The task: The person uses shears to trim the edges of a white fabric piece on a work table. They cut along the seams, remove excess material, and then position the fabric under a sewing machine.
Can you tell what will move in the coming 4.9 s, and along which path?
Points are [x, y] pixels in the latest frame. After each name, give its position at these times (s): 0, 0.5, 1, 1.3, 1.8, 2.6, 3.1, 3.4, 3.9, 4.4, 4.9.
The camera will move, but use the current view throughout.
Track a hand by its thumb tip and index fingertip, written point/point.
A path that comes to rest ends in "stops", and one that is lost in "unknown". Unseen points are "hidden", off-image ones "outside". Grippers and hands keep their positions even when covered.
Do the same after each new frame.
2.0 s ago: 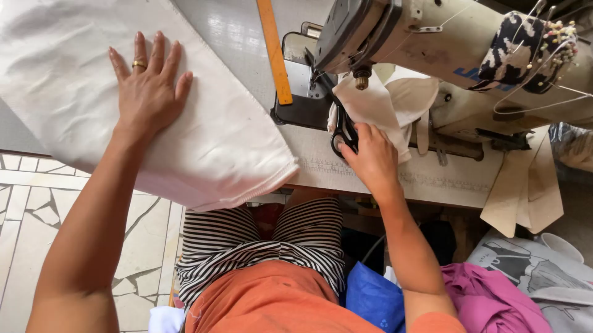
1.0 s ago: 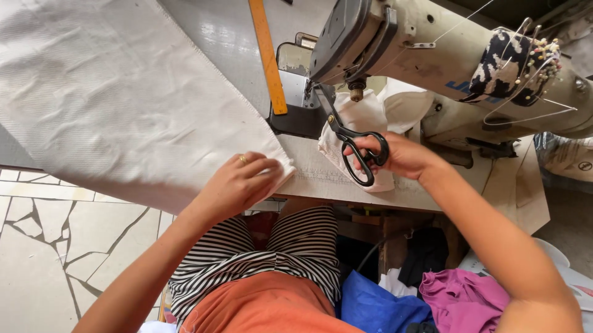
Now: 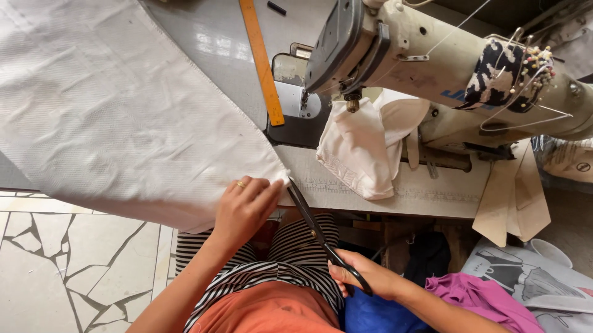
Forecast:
black tailor's shears: [318, 236] [322, 221] [320, 224] [316, 218] [316, 218] [316, 218] [317, 219] [318, 220] [310, 203] stops
left hand: [280, 190]/[278, 183] [279, 191]/[278, 184] [272, 193]/[279, 189] [271, 192]/[277, 189] [276, 192]/[281, 184] [235, 163]/[242, 149] [238, 155]/[207, 124] [240, 156]/[207, 123] [240, 157]/[211, 124] [246, 162]/[220, 126] [245, 163]/[219, 126]
right hand: [328, 269]/[337, 276] [328, 256]/[343, 259] [326, 261]/[342, 258] [320, 252]/[335, 253] [322, 254]/[336, 255] [330, 257]/[337, 256] [337, 258]/[341, 260] [333, 257]/[341, 258] [318, 243]/[329, 241] [317, 243]/[327, 240] [330, 244]/[336, 245]

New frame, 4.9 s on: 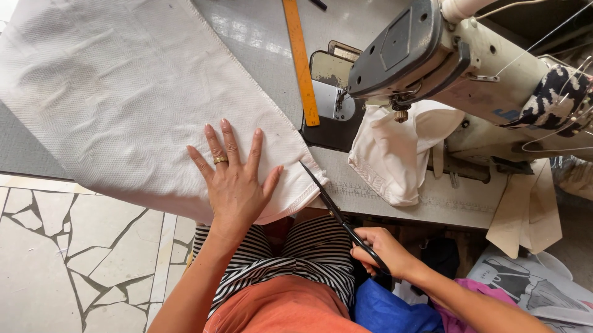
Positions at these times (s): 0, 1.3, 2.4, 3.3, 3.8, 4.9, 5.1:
black tailor's shears: [337, 214] [323, 190] [314, 173] [308, 166] [302, 158] [304, 160] [299, 154]
left hand: [281, 168]/[258, 129] [282, 171]/[259, 132] [282, 170]/[259, 130] [227, 101]/[197, 71] [229, 103]/[195, 69] [231, 107]/[195, 71] [231, 108]/[194, 72]
right hand: [356, 252]/[362, 254] [331, 227]/[338, 228] [322, 207]/[329, 209] [312, 198]/[322, 201] [309, 189]/[319, 192] [314, 192]/[321, 195] [306, 184]/[315, 188]

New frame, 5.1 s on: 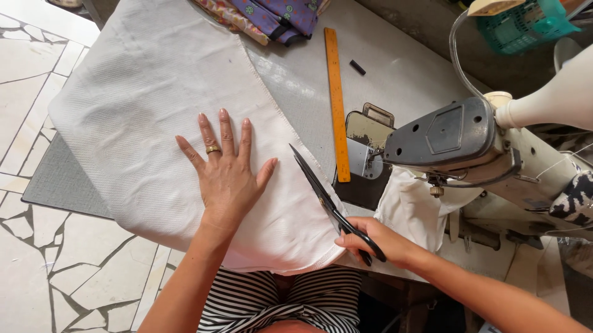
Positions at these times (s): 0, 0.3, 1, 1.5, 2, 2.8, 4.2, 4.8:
black tailor's shears: [333, 209] [324, 199] [314, 191] [311, 187] [312, 188] [304, 174] [285, 157] [284, 153]
right hand: [338, 241]/[345, 245] [327, 227]/[337, 236] [317, 218]/[334, 225] [313, 218]/[327, 224] [319, 222]/[329, 228] [307, 205]/[322, 208] [285, 184]/[301, 193] [284, 179]/[297, 186]

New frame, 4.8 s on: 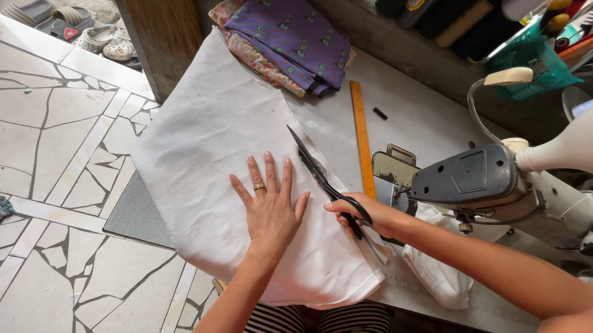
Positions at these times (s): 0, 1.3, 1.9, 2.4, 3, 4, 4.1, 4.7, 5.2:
black tailor's shears: [324, 183] [311, 163] [307, 158] [302, 155] [294, 142] [291, 134] [292, 134] [299, 138] [296, 132]
right hand: [325, 206]/[335, 213] [316, 188]/[325, 194] [308, 181]/[318, 187] [303, 180]/[315, 184] [295, 160]/[304, 169] [289, 153]/[301, 160] [290, 152]/[302, 160] [295, 149]/[309, 161] [291, 139]/[306, 159]

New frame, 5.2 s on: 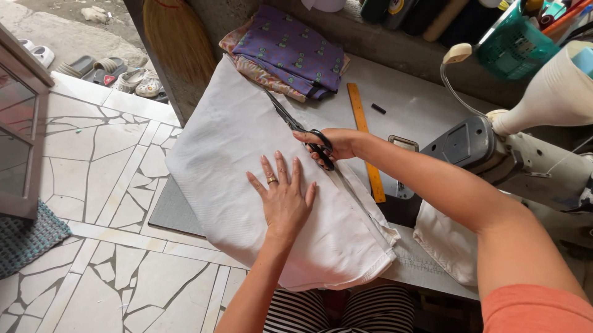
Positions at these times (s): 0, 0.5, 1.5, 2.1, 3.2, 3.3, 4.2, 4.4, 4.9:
black tailor's shears: [296, 128] [299, 129] [395, 262] [426, 290] [443, 226] stops
large white fabric piece: [265, 180] [265, 180] [265, 180] [265, 180] [279, 169] [277, 170] [275, 176] [275, 174] [267, 174]
narrow white fabric strip: [346, 176] [346, 176] [346, 176] [346, 176] [373, 139] [366, 133] [359, 126] stops
left hand: [315, 184]/[296, 160] [315, 184]/[296, 159] [317, 185]/[298, 162] [350, 209]/[355, 195] [382, 240]/[378, 241] [384, 240]/[380, 240] [363, 234]/[367, 229] [361, 234]/[367, 229] [333, 223]/[346, 210]
right hand: [292, 133]/[308, 150] [294, 143]/[308, 148] [409, 284]/[423, 301] [429, 322]/[439, 328] [410, 247]/[402, 238] [410, 227]/[405, 216] [385, 224]/[383, 224] [375, 216]/[374, 222] [353, 196]/[354, 197]

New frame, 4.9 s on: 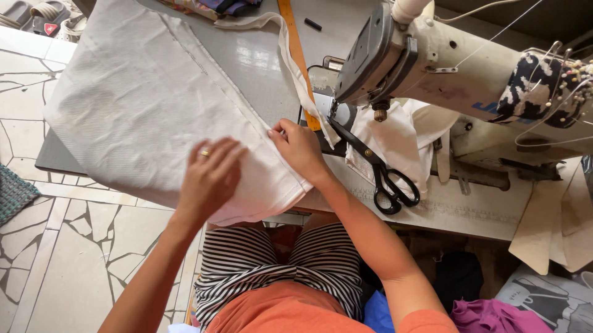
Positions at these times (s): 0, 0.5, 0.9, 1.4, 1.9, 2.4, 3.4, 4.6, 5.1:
left hand: [235, 163]/[247, 148] [232, 151]/[229, 126] [231, 152]/[226, 125] [230, 155]/[225, 127] [246, 122]/[255, 107] [250, 122]/[258, 108] [288, 124]/[283, 120] [267, 150]/[277, 128] [270, 149]/[280, 127]
right hand: [269, 134]/[273, 135] [280, 121]/[288, 124] [251, 100]/[255, 111] [254, 106]/[268, 109] [256, 111]/[267, 114] [276, 172]/[277, 149] [252, 173]/[262, 145] [294, 151]/[307, 153] [317, 176]/[323, 170]

